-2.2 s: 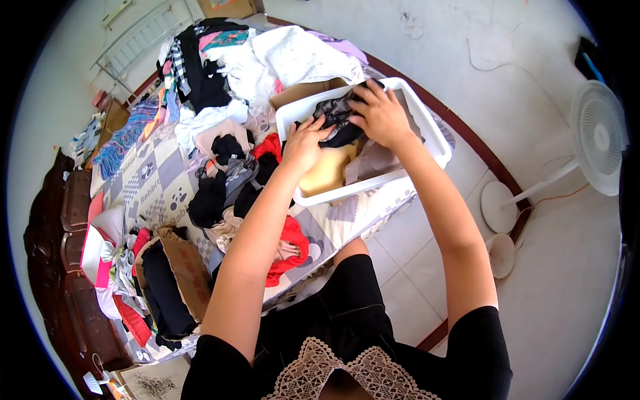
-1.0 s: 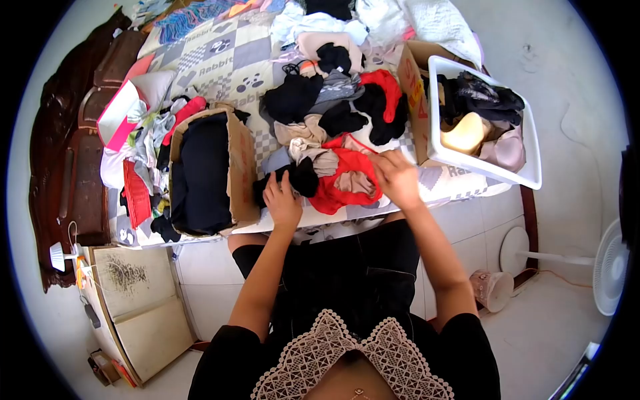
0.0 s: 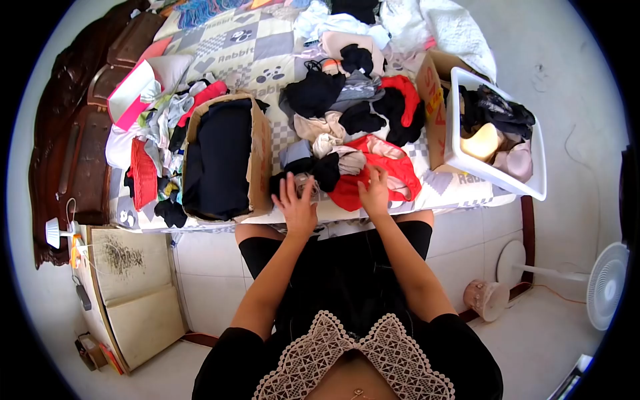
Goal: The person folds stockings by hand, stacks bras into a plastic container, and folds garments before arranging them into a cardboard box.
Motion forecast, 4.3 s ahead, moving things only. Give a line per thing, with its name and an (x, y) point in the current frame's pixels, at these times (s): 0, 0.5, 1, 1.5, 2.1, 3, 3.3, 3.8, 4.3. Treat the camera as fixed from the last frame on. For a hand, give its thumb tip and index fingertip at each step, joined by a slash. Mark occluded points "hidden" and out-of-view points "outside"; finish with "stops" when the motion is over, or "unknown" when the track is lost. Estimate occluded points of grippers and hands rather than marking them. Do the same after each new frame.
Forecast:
gray patterned garment: (356, 91) (356, 91) (356, 91) (354, 90) (332, 49) (327, 123) (313, 110) (342, 138) (345, 137)
black stocking bundle: (312, 172) (299, 170) stops
taupe stockings: (349, 161) (325, 158) (338, 162) stops
left hand: (313, 205)/(308, 179) (312, 186)/(306, 151) (317, 193)/(310, 159) (314, 188)/(303, 171) (315, 177)/(297, 156) (338, 113)/(328, 70) (315, 80)/(305, 48) (237, 88)/(265, 71) (320, 188)/(336, 171)
right hand: (358, 188)/(365, 167) (315, 172)/(312, 163) (347, 137)/(345, 132) (361, 83)/(358, 82) outside (431, 58)/(439, 34) (354, 184)/(411, 104) (402, 111)/(400, 101) (376, 129)/(367, 122)

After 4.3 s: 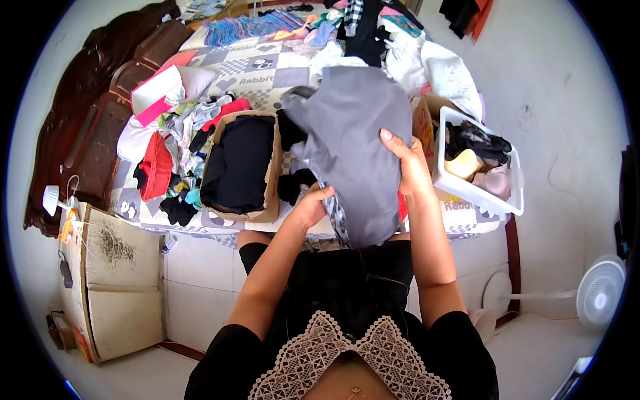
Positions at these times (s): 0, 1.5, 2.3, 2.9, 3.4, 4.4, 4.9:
gray patterned garment: (355, 150) (218, 118) (234, 153) (261, 162) (231, 146) (248, 160) (224, 155)
left hand: (333, 186)/(344, 179) (227, 178)/(195, 156) (218, 172)/(208, 153) (233, 159)/(212, 147) (185, 120)/(173, 112) (265, 186)/(255, 157) (218, 170)/(209, 169)
right hand: (384, 131)/(376, 131) (220, 123)/(235, 109) (257, 149)/(257, 147) (298, 154)/(298, 149) (284, 124)/(290, 112) (280, 172)/(279, 170) (225, 173)/(223, 170)

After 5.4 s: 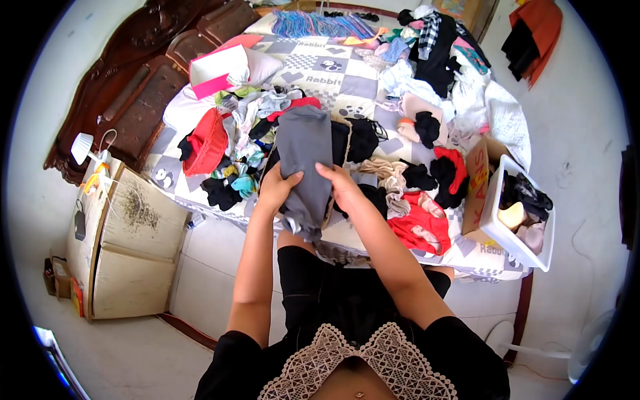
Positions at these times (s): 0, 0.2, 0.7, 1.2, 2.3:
gray patterned garment: (305, 168) (317, 175) (336, 232) (314, 180) (292, 158)
left hand: (303, 175)/(294, 165) (315, 187)/(312, 172) (324, 216)/(325, 193) (284, 145)/(294, 142) (296, 196)/(292, 153)
right hand: (318, 165)/(316, 165) (329, 160)/(319, 160) (352, 228)/(345, 209) (322, 148)/(321, 140) (294, 134)/(298, 126)

